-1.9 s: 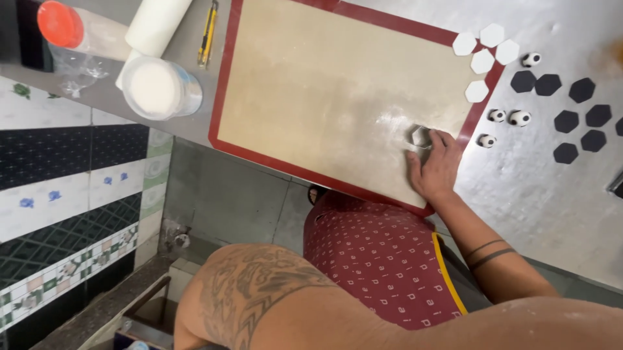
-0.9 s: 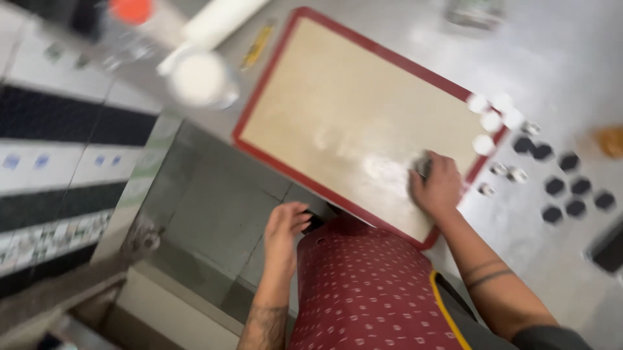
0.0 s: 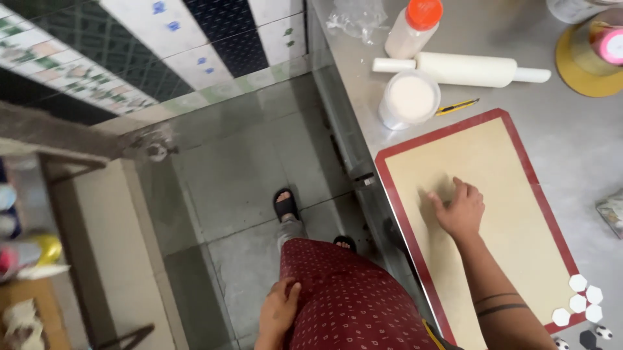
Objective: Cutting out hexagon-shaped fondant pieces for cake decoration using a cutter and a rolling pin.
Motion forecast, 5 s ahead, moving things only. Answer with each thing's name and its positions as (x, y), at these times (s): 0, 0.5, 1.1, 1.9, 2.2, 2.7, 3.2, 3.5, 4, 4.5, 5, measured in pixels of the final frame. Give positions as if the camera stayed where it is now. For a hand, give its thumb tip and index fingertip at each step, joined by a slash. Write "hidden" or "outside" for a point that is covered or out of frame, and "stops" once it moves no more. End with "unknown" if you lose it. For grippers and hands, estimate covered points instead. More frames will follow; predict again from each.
metal hexagon cutter: (447, 192) (438, 182) stops
clear plastic fondant tub: (409, 101) (409, 101) (379, 54) (366, 81) (369, 74) (369, 76) (369, 69) (365, 80) (366, 58) (366, 53) (366, 52)
round translucent lid: (412, 96) (412, 96) (380, 51) (372, 66) (374, 65) (374, 63) (374, 64) (371, 64) stops
left hand: (297, 284)/(291, 279) (242, 136)/(238, 135) (352, 28)/(355, 40) (418, 77)/(397, 106) (421, 72)/(397, 99) (416, 80)/(400, 106) (418, 73)/(393, 99) (395, 110)/(395, 112) (414, 78)/(391, 96) (411, 85)/(389, 93) (405, 89)/(389, 92)
right hand: (431, 196)/(456, 179) (411, 88)/(425, 68) (393, 47)/(408, 44) (382, 66)/(396, 53) (384, 64)/(395, 52) (382, 63)/(394, 51) (381, 62)/(395, 48) (375, 60)/(394, 49) (373, 53)/(392, 49) (394, 46)/(396, 54) (390, 49)/(394, 57)

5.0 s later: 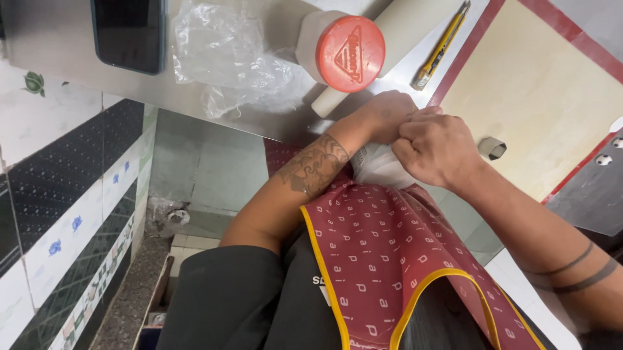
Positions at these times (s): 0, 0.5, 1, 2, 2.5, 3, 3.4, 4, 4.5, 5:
clear plastic fondant tub: (380, 167) (389, 164) (379, 156) (387, 159) (389, 146) (410, 183) (410, 183) (419, 164) (431, 170) (432, 167)
round translucent lid: (386, 167) (390, 165) (383, 150) (391, 159) (445, 194) (378, 160) (208, 85) (240, 63) stops
yellow utility knife: (440, 47) (440, 47) (440, 47) (440, 47) (440, 47) (440, 47) (440, 47) (440, 47) (440, 47) (433, 35)
white fondant disc in plastic wrap: hidden hidden hidden hidden (379, 127) (393, 141) (408, 156) stops
left hand: (425, 123)/(400, 129) (402, 113)/(420, 103) (417, 88)/(400, 109) (405, 85)/(393, 108) (373, 56)/(378, 78) (316, 140)/(334, 133) (195, 121)/(187, 107) (367, 147)/(358, 118) (378, 154)/(375, 118) (401, 136)/(401, 109)
right hand: (404, 142)/(418, 149) (427, 179)/(440, 187) (405, 137)/(390, 117) (415, 176)/(418, 166) (492, 205)/(488, 212) (418, 188)/(418, 194) (405, 217)/(394, 210) (379, 138)/(406, 98) (407, 113)/(410, 96) (418, 50)/(412, 60)

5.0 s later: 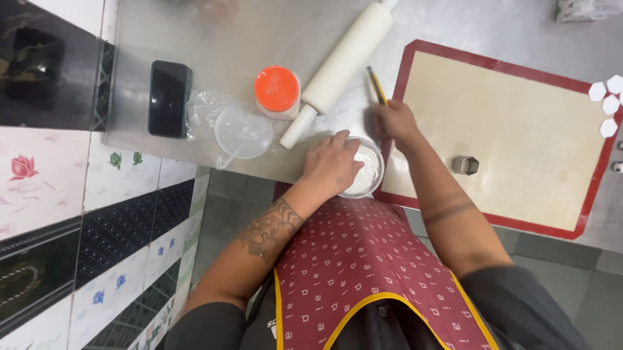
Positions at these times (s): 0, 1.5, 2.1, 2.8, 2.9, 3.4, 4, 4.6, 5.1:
clear plastic fondant tub: (358, 168) (400, 153) (426, 154) (407, 159) (401, 162) (448, 147) stops
yellow utility knife: (380, 93) (418, 162) (425, 158) (368, 140) (365, 142) (389, 146) (457, 140) (486, 135) (464, 134)
white fondant disc in plastic wrap: (362, 170) (378, 164) (383, 165) (370, 171) (368, 173) (382, 160) (400, 156) (399, 149) (415, 153)
left hand: (361, 164)/(357, 143) (366, 147)/(364, 140) (360, 149)/(357, 141) (357, 154)/(354, 141) (355, 156)/(351, 146) (368, 173)/(363, 163) (363, 155)/(361, 137) (353, 138)/(363, 134) (362, 144)/(380, 146)
right hand: (378, 107)/(377, 116) (414, 179)/(410, 170) (408, 175)/(407, 165) (368, 152)/(366, 145) (368, 157)/(364, 150) (368, 180)/(371, 158) (416, 171)/(415, 168) (439, 167)/(433, 176) (423, 166)/(410, 162)

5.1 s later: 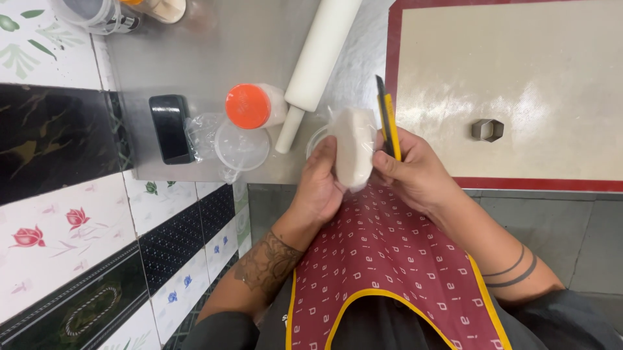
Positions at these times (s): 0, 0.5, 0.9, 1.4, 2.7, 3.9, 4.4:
yellow utility knife: (388, 121) (424, 114) (429, 121) (420, 134) (424, 162) (408, 157) (437, 166)
white fondant disc in plastic wrap: (353, 148) (338, 147) (336, 138) (371, 167) (362, 162) (375, 159) (372, 163)
left hand: (327, 139)/(351, 135) (304, 133)/(319, 121) (299, 131)/(310, 120) (353, 170)/(339, 148) (348, 178)/(335, 191) (374, 186)/(361, 190) (366, 189)/(355, 195)
right hand: (379, 154)/(373, 150) (403, 156)/(404, 160) (399, 159)/(397, 157) (389, 170)/(397, 174) (387, 176)/(392, 189) (380, 201)/(401, 187) (383, 188)/(407, 193)

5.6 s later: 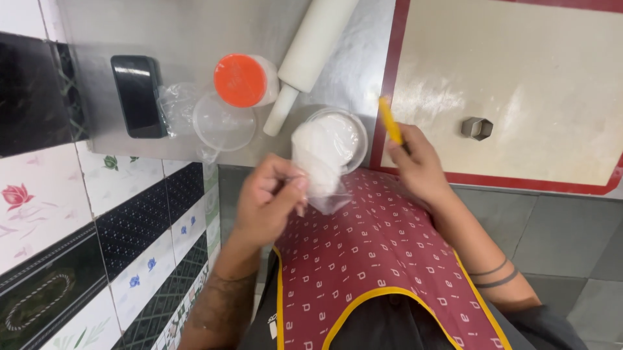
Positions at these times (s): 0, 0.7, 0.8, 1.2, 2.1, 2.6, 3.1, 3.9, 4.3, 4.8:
metal hexagon cutter: (477, 128) (477, 128) (477, 128) (477, 128) (477, 128) (432, 104) (366, 99) stops
yellow utility knife: (391, 124) (337, 142) stops
white fondant disc in plastic wrap: (317, 159) (344, 173) (348, 171) (375, 198) (384, 199) (356, 189) (357, 179) (376, 184) (382, 184) (373, 180)
left hand: (301, 183)/(299, 179) (334, 185)/(331, 189) (343, 183)/(337, 189) (387, 269)/(350, 221) (371, 260)/(350, 239) (352, 222)/(334, 229) (357, 211)/(337, 216) (373, 219)/(347, 223) (384, 230)/(368, 227) (361, 203)/(344, 224)
right hand: (388, 145)/(385, 129) (365, 210)/(354, 203) (369, 217)/(363, 209) (390, 252)/(392, 237) (395, 255)/(400, 248) (427, 115)/(441, 91) (378, 198)/(377, 189) (391, 225)/(396, 228) (391, 231)/(397, 237) (393, 200)/(406, 218)

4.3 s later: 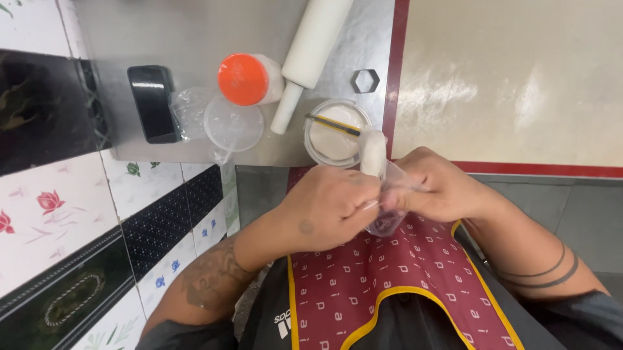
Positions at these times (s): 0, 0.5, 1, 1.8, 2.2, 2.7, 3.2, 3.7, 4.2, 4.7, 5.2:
yellow utility knife: (341, 126) (341, 126) (341, 126) (341, 126) (367, 112) (364, 161) (373, 140) (407, 162) (377, 156) (405, 139) (394, 155)
white fondant disc in plastic wrap: (374, 159) (366, 157) (359, 175) (261, 156) (303, 167) (328, 166) (330, 157) (315, 157) (328, 158) (299, 142) (340, 175)
left hand: (376, 204)/(362, 202) (353, 179)/(337, 200) (351, 184)/(316, 197) (252, 148)/(255, 128) (295, 157)/(287, 144) (338, 160)/(318, 147) (337, 163)/(313, 149) (318, 156)/(296, 142) (335, 163)/(309, 146) (302, 147)/(277, 139) (349, 174)/(329, 156)
right hand: (384, 205)/(393, 213) (387, 177)/(403, 195) (419, 195)/(410, 182) (421, 99)/(419, 94) (376, 125)/(376, 113) (379, 177)/(375, 153) (384, 152)/(397, 144) (420, 163)/(414, 183) (389, 166)/(395, 166) (411, 152)/(413, 156) (360, 162)/(360, 140)

